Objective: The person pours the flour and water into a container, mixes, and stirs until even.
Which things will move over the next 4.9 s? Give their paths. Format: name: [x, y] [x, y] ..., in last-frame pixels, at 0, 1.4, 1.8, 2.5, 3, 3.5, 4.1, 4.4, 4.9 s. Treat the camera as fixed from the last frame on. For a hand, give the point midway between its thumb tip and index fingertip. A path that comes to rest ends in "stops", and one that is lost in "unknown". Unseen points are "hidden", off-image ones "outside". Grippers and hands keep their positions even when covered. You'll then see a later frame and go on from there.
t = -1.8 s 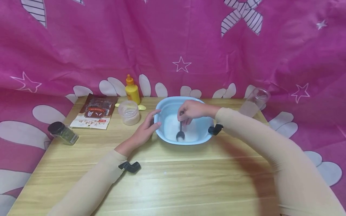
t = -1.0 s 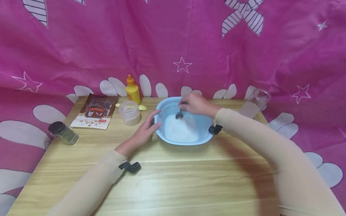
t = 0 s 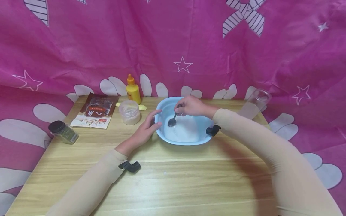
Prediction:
dark metal spoon: [174, 118] [184, 114] [188, 121] [186, 126] [190, 121] [183, 115] [177, 121] [188, 113] [181, 129]
right hand: [172, 112] [181, 105] [182, 111] [181, 115] [183, 112] [179, 108] [174, 111] [182, 106] [174, 119]

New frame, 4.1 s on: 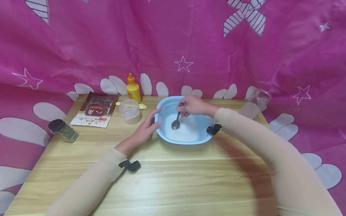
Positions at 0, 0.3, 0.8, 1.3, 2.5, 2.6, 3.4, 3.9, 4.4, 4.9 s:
dark metal spoon: [177, 120] [188, 113] [182, 128] [176, 110] [176, 128] [173, 123] [173, 114] [179, 131] [194, 118] [177, 112]
right hand: [175, 111] [183, 105] [175, 118] [174, 105] [171, 118] [171, 114] [172, 109] [176, 122] [186, 111] [175, 108]

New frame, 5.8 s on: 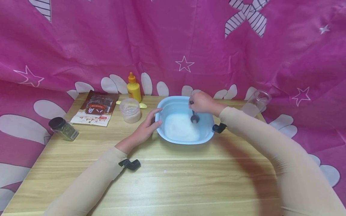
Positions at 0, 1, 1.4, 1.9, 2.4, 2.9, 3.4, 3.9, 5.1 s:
dark metal spoon: [194, 115] [189, 128] [193, 112] [182, 110] [189, 110] [184, 127] [184, 112] [178, 117] [180, 125]
right hand: [188, 107] [183, 118] [187, 107] [180, 105] [184, 106] [178, 116] [181, 105] [177, 109] [177, 114]

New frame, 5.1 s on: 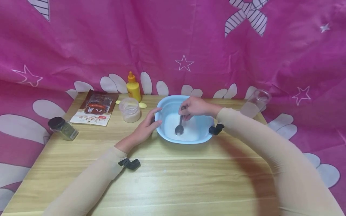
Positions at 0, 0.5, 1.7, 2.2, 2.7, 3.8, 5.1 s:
dark metal spoon: [180, 125] [187, 120] [183, 113] [177, 123] [186, 109] [192, 125] [193, 107]
right hand: [177, 114] [183, 110] [180, 105] [174, 112] [182, 105] [184, 117] [190, 105]

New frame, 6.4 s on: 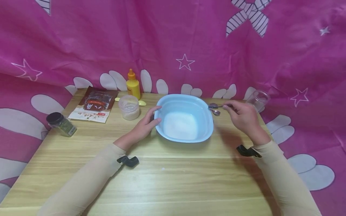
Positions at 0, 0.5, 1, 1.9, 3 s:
dark metal spoon: [219, 106] [227, 112] [232, 118] [229, 125] [229, 126]
right hand: [221, 106] [229, 111] [233, 118] [227, 131] [227, 134]

